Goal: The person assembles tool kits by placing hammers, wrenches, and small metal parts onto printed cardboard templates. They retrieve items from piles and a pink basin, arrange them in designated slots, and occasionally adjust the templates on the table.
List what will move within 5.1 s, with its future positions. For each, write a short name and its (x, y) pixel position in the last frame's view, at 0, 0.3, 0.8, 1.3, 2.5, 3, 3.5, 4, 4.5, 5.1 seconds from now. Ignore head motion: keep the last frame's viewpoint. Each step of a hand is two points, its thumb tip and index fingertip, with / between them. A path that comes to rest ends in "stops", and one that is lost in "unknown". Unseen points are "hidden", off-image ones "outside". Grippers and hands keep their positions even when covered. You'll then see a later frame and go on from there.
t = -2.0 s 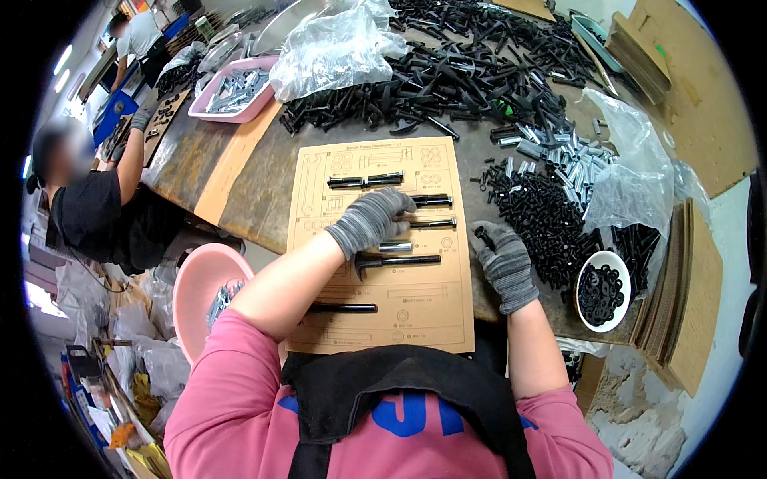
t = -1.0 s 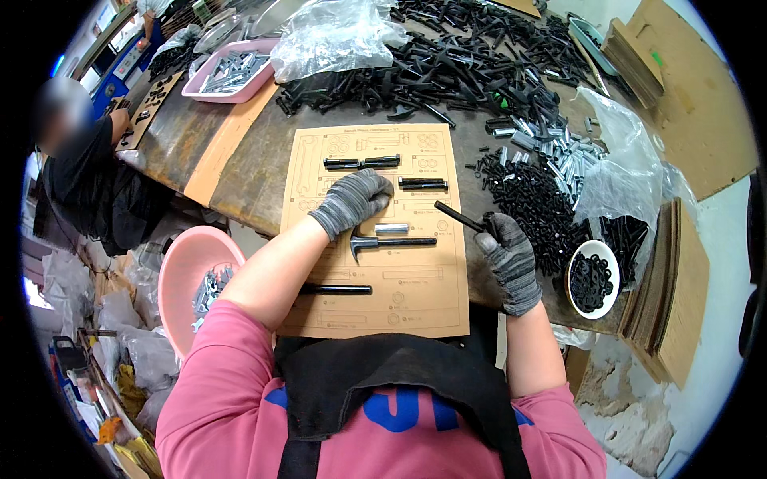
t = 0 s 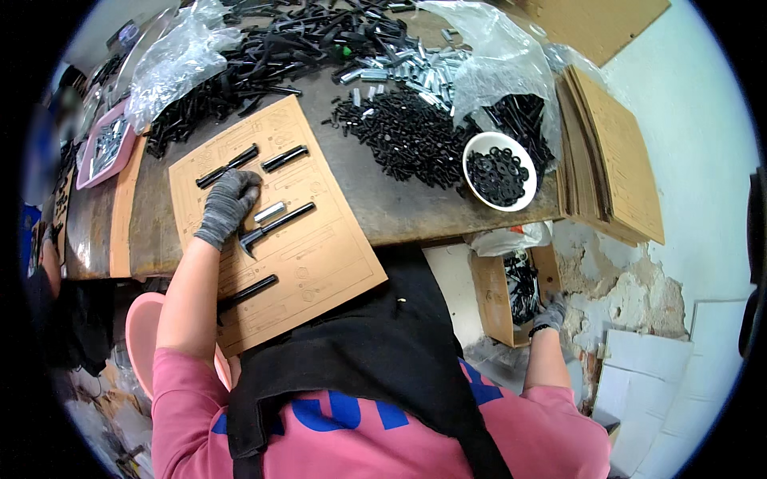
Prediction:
right hand: (554, 286)/(554, 281) (552, 241)/(542, 235) (314, 174)/(308, 162) (318, 175)/(317, 164) (525, 133)/(526, 125) (475, 133)/(479, 114) (476, 128)/(477, 125) (444, 130)/(434, 119) (291, 311)/(278, 307) (290, 300)/(281, 289)

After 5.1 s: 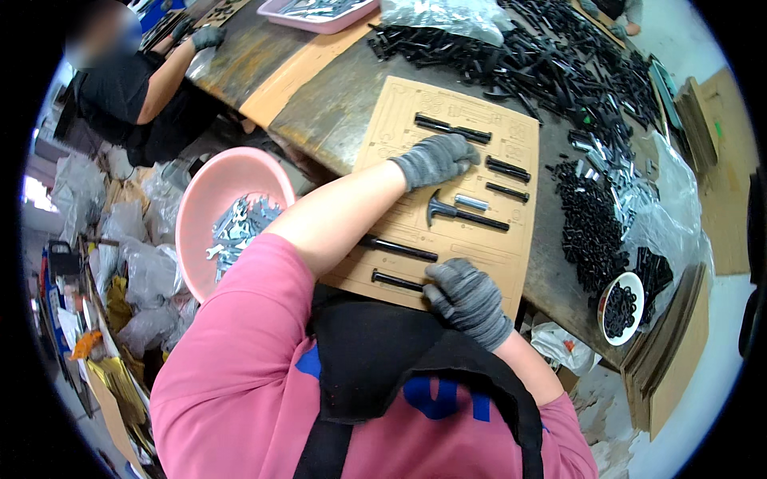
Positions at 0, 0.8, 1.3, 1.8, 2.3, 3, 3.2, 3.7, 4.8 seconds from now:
bunch of small black screws: hidden (563, 217) (559, 214) (441, 150) (450, 162) (451, 163) (452, 165) (440, 149) (459, 157)
left hand: (469, 167)/(475, 159) (548, 230)/(559, 221) (550, 214)/(558, 212) (436, 144)/(450, 139) (440, 159)/(443, 151) (433, 153)/(445, 145) (437, 154)/(455, 142) (434, 141)/(445, 127) (455, 161)/(454, 152)
right hand: (432, 286)/(434, 272) (554, 253)/(562, 243) (571, 257)/(573, 247) (509, 177)/(507, 169) (470, 134)/(473, 128) (471, 161)/(472, 152) (458, 173)/(473, 167) (449, 153)/(457, 152) (471, 149)/(473, 148)

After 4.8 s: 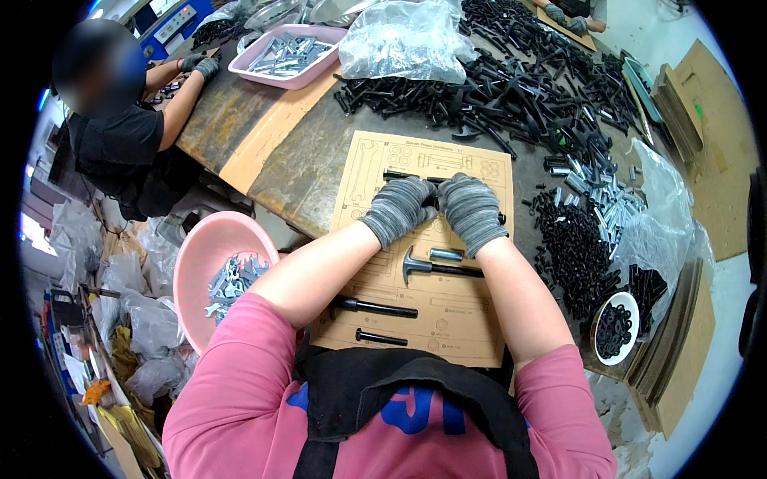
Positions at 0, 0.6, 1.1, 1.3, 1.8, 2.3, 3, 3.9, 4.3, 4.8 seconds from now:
bunch of small black screws: hidden hidden (537, 252) (541, 254) (443, 208) (379, 197) (376, 202) (391, 195) stops
left hand: (431, 210)/(430, 200) (461, 218)/(462, 197) (526, 250)/(530, 240) (528, 251)/(529, 243) (441, 221)/(443, 208) (367, 192)/(381, 180) (359, 200)/(362, 178) (388, 208)/(391, 193) (341, 212)/(338, 197) (221, 287)/(218, 278)
right hand: (446, 195)/(448, 193) (556, 274)/(558, 265) (533, 291)/(538, 285) (537, 292)/(541, 287) (549, 292)/(552, 288) (417, 199)/(420, 195) (387, 204)/(392, 192) (409, 191)/(410, 187) (421, 197)/(418, 188) (460, 225)/(455, 217)

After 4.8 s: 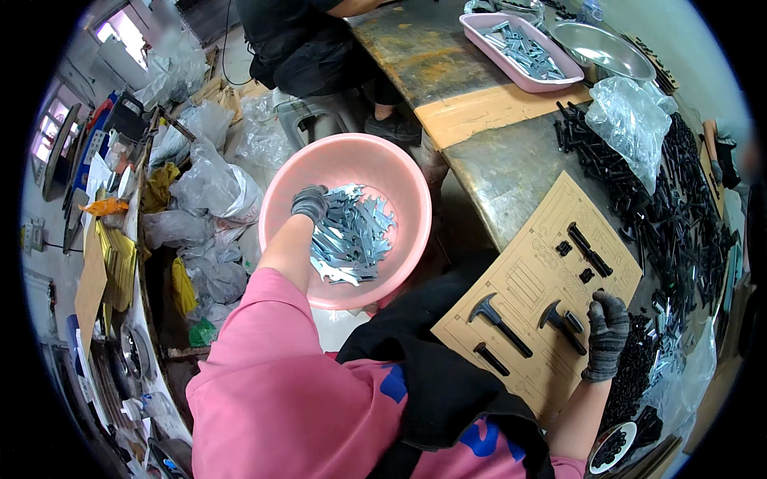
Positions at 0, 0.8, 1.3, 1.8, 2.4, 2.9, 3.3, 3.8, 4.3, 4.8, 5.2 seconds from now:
flat silver wrench: hidden hidden (394, 174) (579, 277) (566, 206) (565, 208) (560, 209) (609, 231) stops
bunch of black washers: hidden hidden hidden hidden hidden hidden (633, 439) (659, 297) (622, 220) (598, 221) (591, 214)
left hand: (323, 202)/(324, 192) (348, 210)/(344, 206) (392, 160)/(388, 154) (549, 282)/(556, 271) (552, 207)/(545, 190) (546, 210)/(540, 195) (542, 204)/(537, 196) (602, 271)/(606, 253) (590, 210)/(587, 205) (578, 203)/(576, 196) (572, 199)/(573, 195)
right hand: (596, 306)/(597, 298) (591, 299)/(590, 292) (540, 276)/(542, 260) (534, 299)/(520, 285) (611, 443)/(623, 435) (609, 438)/(617, 429) (622, 437)/(628, 432) (626, 281)/(622, 275) (604, 221)/(599, 216) (589, 227)/(581, 217) (582, 224)/(581, 216)

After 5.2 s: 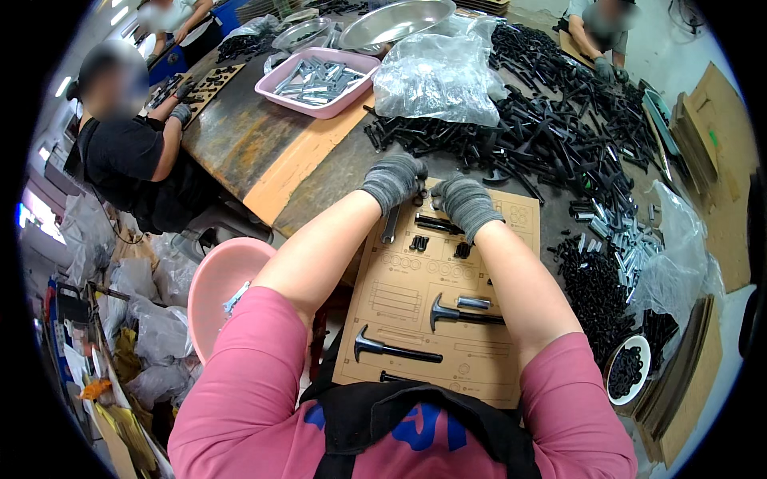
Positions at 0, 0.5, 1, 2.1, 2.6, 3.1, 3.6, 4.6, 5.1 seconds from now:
printed cardboard template: (443, 295) (443, 295) (443, 295) (423, 281) (314, 243) (275, 202) (252, 175) stops
bunch of black washers: (422, 196) (428, 199) (274, 124) stops
stack of cardboard templates: (689, 381) (689, 381) (689, 381) (689, 381) (689, 381) (689, 381) (689, 381) (698, 389) (702, 391)
left hand: (417, 186)/(418, 181) (418, 194)/(416, 190) (415, 189)/(412, 184) (327, 328)/(329, 321) (224, 292)/(238, 276) (229, 276)/(239, 268) (209, 238)/(210, 235) (436, 290)/(442, 270) (436, 284)/(443, 271)
right hand: (442, 200)/(440, 193) (442, 197)/(443, 194) (598, 285)/(603, 271) (528, 314)/(520, 298) (391, 274)/(383, 261) (312, 260)/(310, 247) (419, 284)/(410, 270) (651, 425)/(683, 401) (662, 432)/(672, 419)

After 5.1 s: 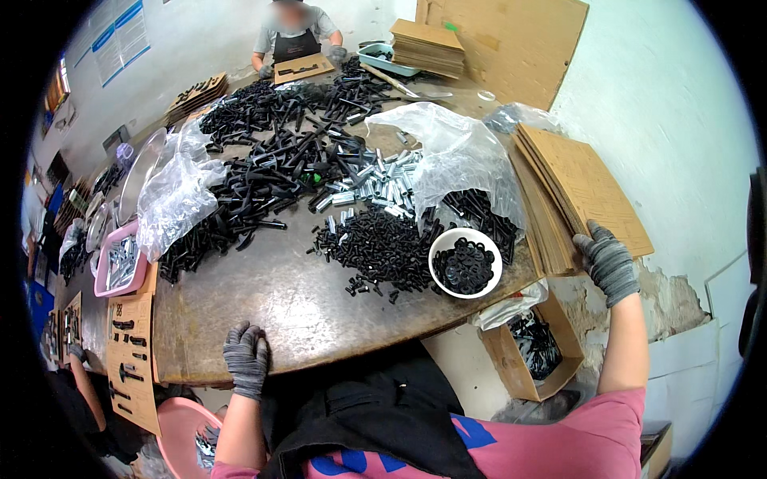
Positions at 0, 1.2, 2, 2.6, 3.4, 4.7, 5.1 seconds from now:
stack of cardboard templates: (584, 192) (572, 210) (299, 307) (256, 342) (282, 322) stops
black hammer-shaped bolt: hidden hidden hidden hidden hidden (293, 256) (259, 352)
left hand: (260, 341)/(254, 330) (261, 340)/(255, 329) (206, 366)/(227, 326) (196, 348)/(189, 336) (266, 298)/(250, 275) (271, 288)/(268, 274) (259, 298)/(265, 289)
right hand: (585, 256)/(580, 238) (576, 283)/(585, 266) (422, 353)/(405, 340) (317, 326)/(311, 289) (334, 210)/(340, 194) (289, 272)/(299, 264) (292, 284)/(300, 280)

